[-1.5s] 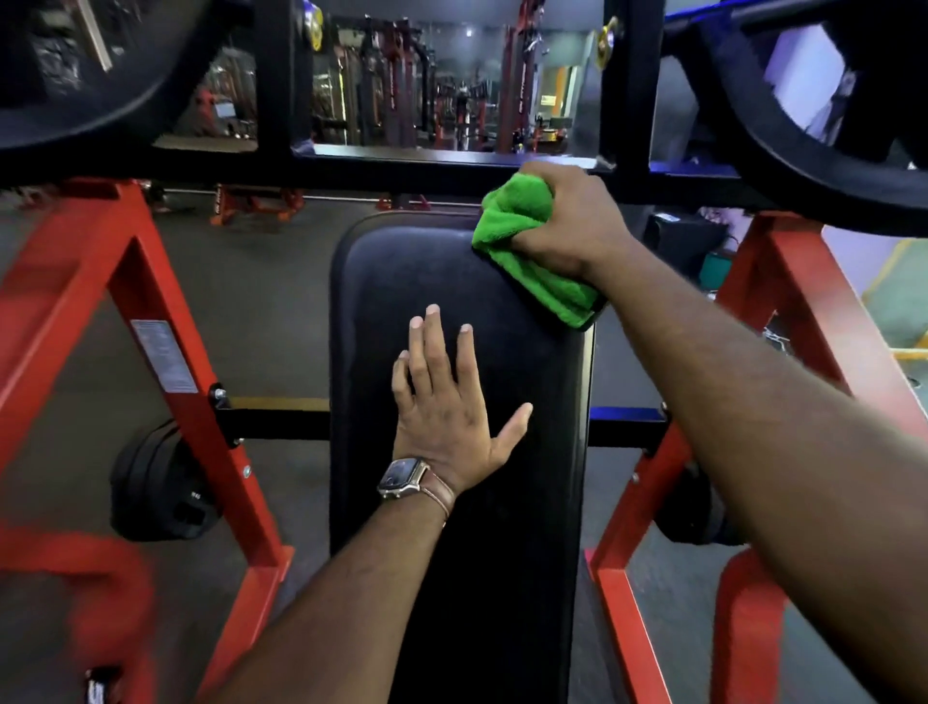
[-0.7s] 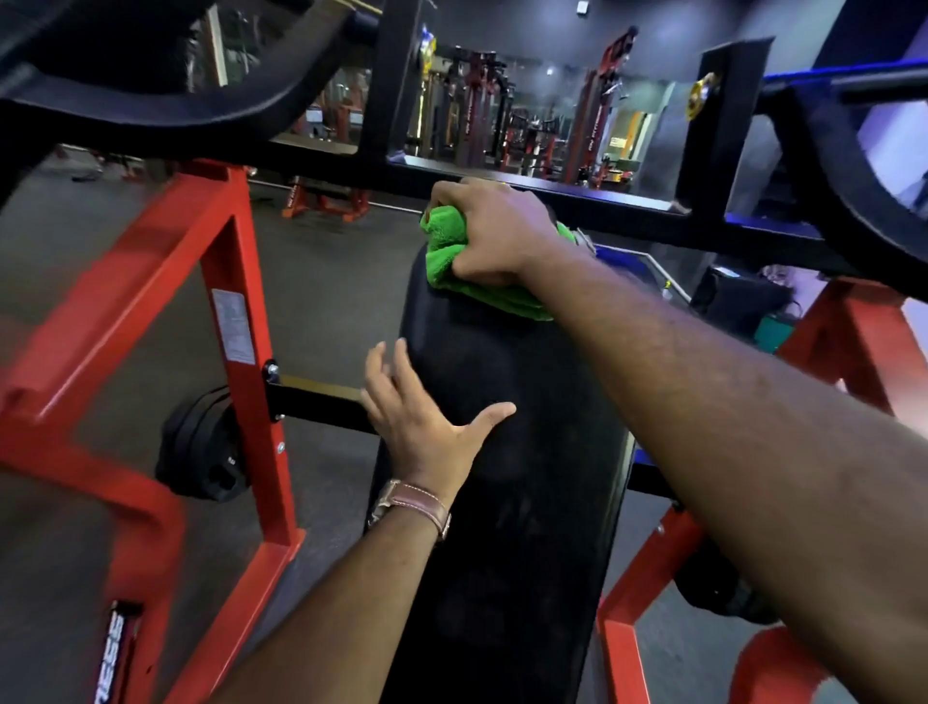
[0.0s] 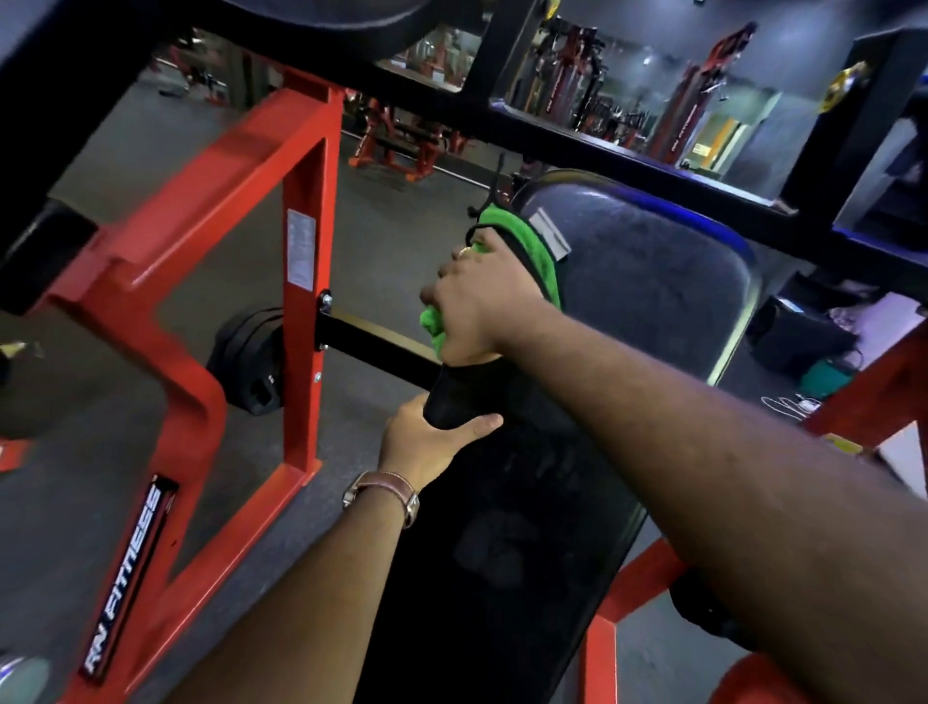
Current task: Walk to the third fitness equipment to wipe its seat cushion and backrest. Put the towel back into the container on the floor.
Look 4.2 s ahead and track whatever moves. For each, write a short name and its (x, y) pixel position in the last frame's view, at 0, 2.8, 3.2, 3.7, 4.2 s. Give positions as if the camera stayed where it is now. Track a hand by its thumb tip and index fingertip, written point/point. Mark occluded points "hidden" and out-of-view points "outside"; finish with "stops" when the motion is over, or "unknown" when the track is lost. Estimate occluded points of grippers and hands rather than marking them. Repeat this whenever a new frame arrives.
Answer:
green towel with black trim: (500, 273) outside (584, 689) outside hidden
left hand: (495, 423)/(464, 418) (305, 689)/(342, 694) (364, 634)/(366, 651) (538, 648)/outside unknown
right hand: (440, 346)/(441, 323) outside outside outside/(624, 679) unknown

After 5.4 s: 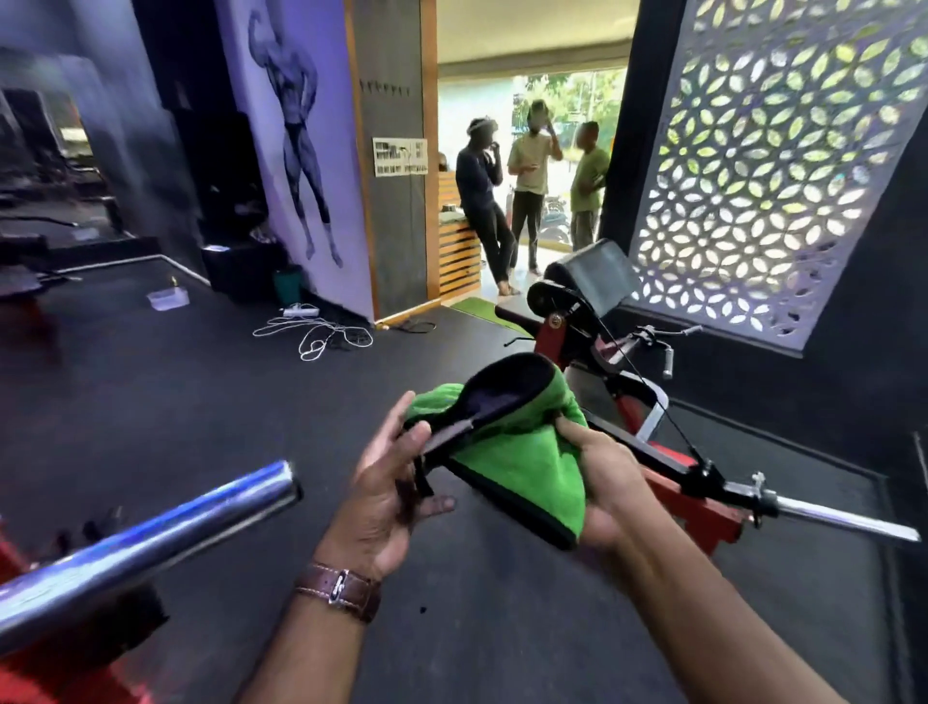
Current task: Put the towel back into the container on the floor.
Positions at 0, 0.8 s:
green towel with black trim: (503, 444) (443, 273)
left hand: (439, 423)/(434, 387) (421, 269)/(421, 265)
right hand: (550, 418)/(522, 418) (449, 268)/(429, 273)

